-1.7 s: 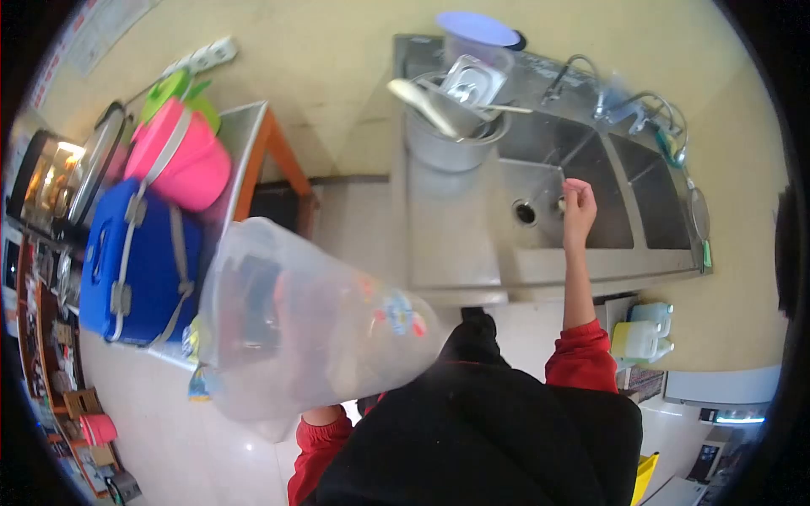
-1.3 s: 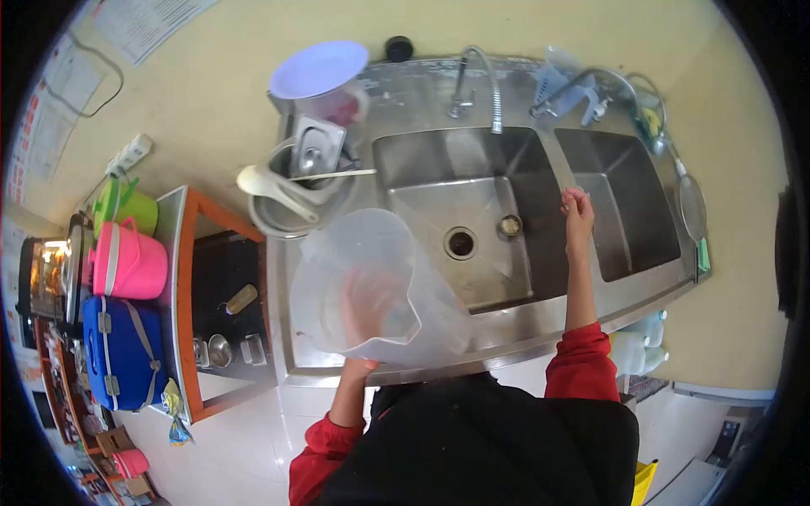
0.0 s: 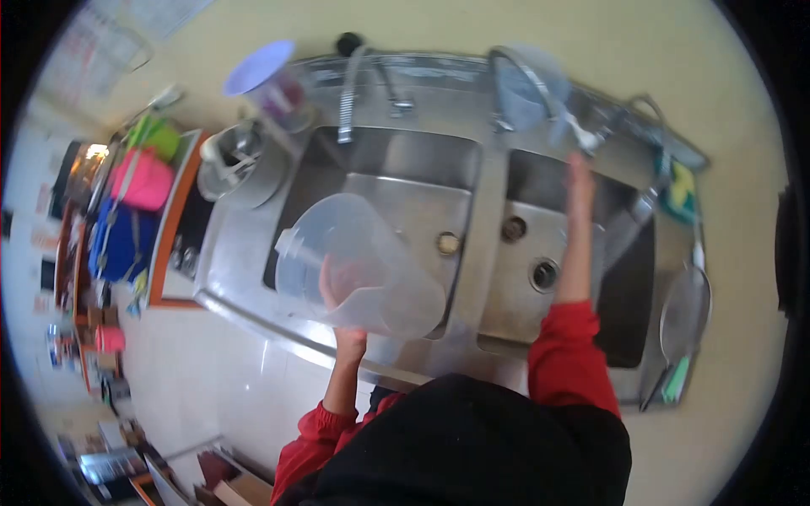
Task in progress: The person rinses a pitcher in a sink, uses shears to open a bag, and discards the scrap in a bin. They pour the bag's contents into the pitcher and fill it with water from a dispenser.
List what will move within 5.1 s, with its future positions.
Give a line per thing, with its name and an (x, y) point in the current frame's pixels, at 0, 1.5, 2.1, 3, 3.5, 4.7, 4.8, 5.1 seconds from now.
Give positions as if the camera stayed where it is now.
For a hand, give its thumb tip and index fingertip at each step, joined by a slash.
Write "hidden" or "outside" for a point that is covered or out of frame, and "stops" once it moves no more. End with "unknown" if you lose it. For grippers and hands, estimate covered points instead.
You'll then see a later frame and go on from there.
clear plastic pitcher: (361, 269) (582, 266) (582, 268) (589, 252) (600, 256) (598, 264) (601, 261) (574, 246)
left hand: (364, 334)/(326, 263) (595, 278)/(578, 238) (597, 279)/(580, 238) (586, 280)/(578, 232) (589, 225)/(578, 229) (608, 248)/(597, 245) (609, 247)/(597, 244) (588, 221)/(574, 223)
right hand: (578, 161)/(574, 155) (615, 238)/(612, 240) (611, 238)/(610, 247) (589, 248)/(594, 257) (592, 265)/(603, 271) (569, 253)/(573, 257) (568, 252)/(572, 256) (595, 245)/(591, 249)

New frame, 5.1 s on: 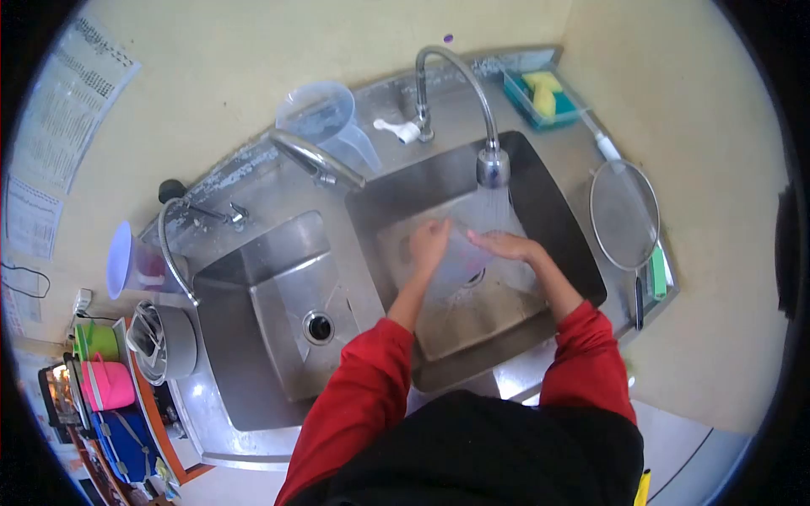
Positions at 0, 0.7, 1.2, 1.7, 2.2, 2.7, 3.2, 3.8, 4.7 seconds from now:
clear plastic pitcher: (449, 257) (461, 315) (404, 334) (225, 400) outside (335, 481) outside outside hidden
yellow and blue Nestea bag: (161, 483) (161, 483) (161, 483) (161, 483) (161, 483) (161, 483) (161, 483) (167, 484) outside
white faucet handle: (399, 129) (399, 129) (399, 129) (416, 123) (393, 168) (393, 168) hidden hidden hidden
left hand: (449, 223)/(439, 233) (461, 234)/(460, 234) (384, 276)/(398, 271) (263, 431)/(273, 414) outside (301, 472)/(315, 482) outside outside unknown
right hand: (466, 245)/(470, 246) (475, 252)/(460, 263) (427, 254)/(431, 246) (387, 113)/(385, 104) (318, 414)/(306, 364) outside outside (172, 485)/(161, 484) outside

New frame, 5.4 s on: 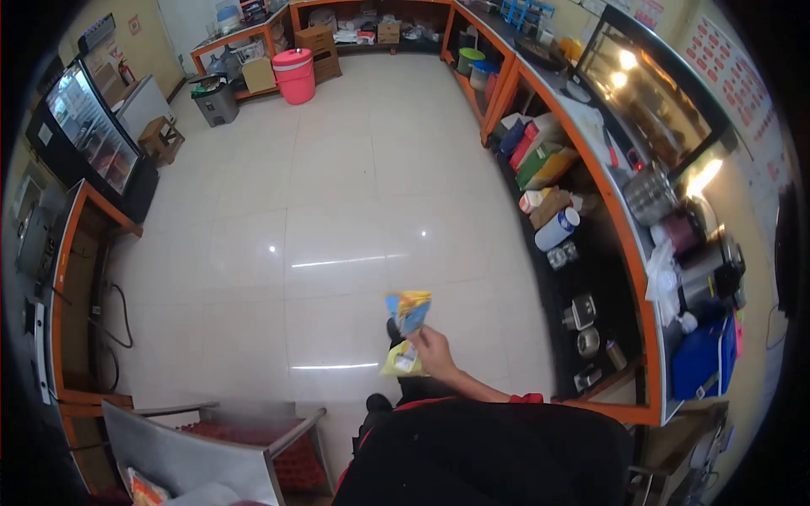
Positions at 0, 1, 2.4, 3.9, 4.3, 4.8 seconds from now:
yellow and blue Nestea bag: hidden (287, 289) (336, 285) (443, 58) (421, 19) (379, 2)

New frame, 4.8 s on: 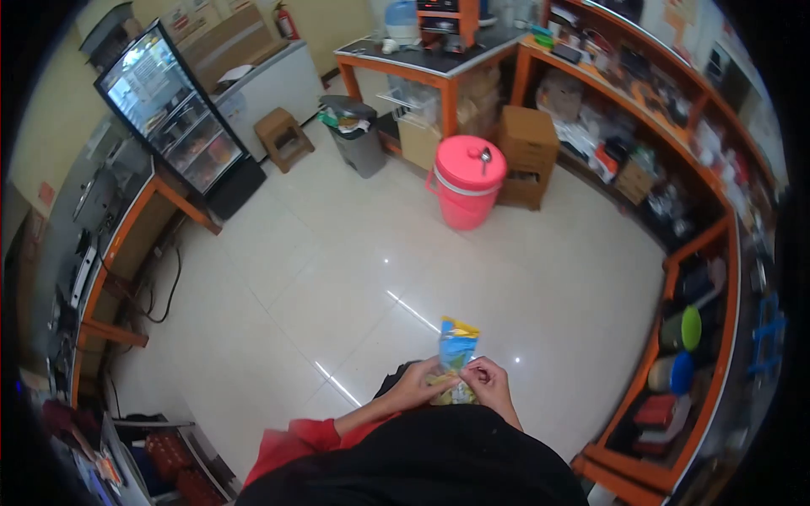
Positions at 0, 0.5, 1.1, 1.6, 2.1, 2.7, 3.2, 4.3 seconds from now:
yellow and blue Nestea bag: (454, 374) (362, 179) (339, 83) (294, 75) (279, 75) (262, 99) (254, 122) (250, 104)
metal kitchen shears: hidden (361, 50) (361, 50) (361, 50) (370, 52) (335, 119) (351, 98) (362, 89)
gray trash bin lid: (347, 108) (347, 108) (347, 108) (347, 108) (347, 108) (347, 108) (357, 92) (360, 90)
left hand: (455, 383)/(453, 367) (370, 186)/(364, 179) (332, 92)/(340, 96) (288, 74)/(296, 77) (277, 73)/(278, 77) (260, 97)/(260, 102) (251, 120)/(252, 125) (247, 103)/(248, 106)
right hand: (460, 373)/(461, 373) (371, 167)/(372, 167) (339, 71)/(340, 73) (320, 45)/(320, 45) (367, 54)/(375, 49) (334, 118)/(334, 115) (353, 98)/(350, 91) (361, 89)/(362, 85)

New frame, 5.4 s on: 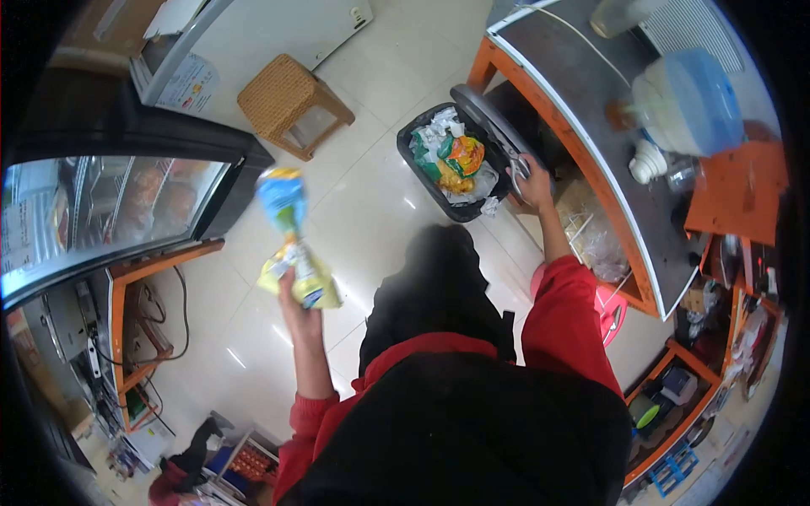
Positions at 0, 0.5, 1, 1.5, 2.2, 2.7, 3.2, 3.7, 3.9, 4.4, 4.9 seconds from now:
yellow and blue Nestea bag: (295, 262) (400, 176) (362, 221) (311, 327) (336, 430) (303, 403) (295, 465) outside outside outside outside
metal kitchen shears: (516, 170) (496, 186) (450, 221) (373, 313) (329, 431) (281, 389) (264, 460) outside outside outside outside
gray trash bin lid: (494, 126) (450, 162) (450, 162) (450, 162) (450, 162) hidden hidden hidden hidden hidden hidden
left hand: (289, 268)/(291, 255) (398, 174)/(391, 166) (359, 225)/(350, 216) (318, 330)/(302, 317) (340, 430)/(332, 427) (301, 402)/(303, 409) (286, 464)/(291, 470) outside outside outside outside
right hand: (513, 173)/(520, 156) (483, 193)/(488, 185) (439, 237)/(446, 227) (401, 306)/(386, 279) (367, 404)/(335, 390) (308, 359)/(287, 364) (279, 433)/(266, 436) outside outside outside outside

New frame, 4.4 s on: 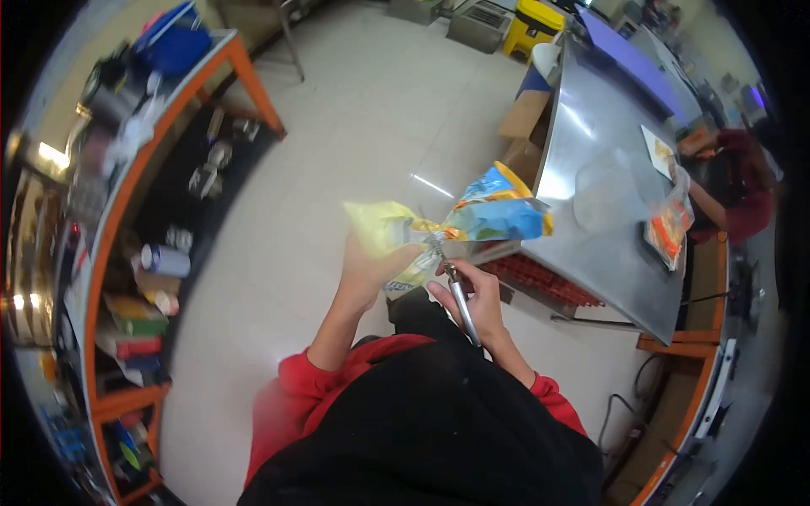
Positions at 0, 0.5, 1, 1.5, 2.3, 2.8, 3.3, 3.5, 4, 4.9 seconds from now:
yellow and blue Nestea bag: (401, 237) (403, 14) outside outside outside outside outside outside outside outside
metal kitchen shears: (452, 276) (429, 33) outside outside outside outside outside stops
left hand: (413, 249)/(401, 218) (409, 16)/(405, 11) outside outside outside outside outside outside outside outside
right hand: (429, 289)/(442, 274) (418, 36)/(429, 38) outside outside outside outside outside stops

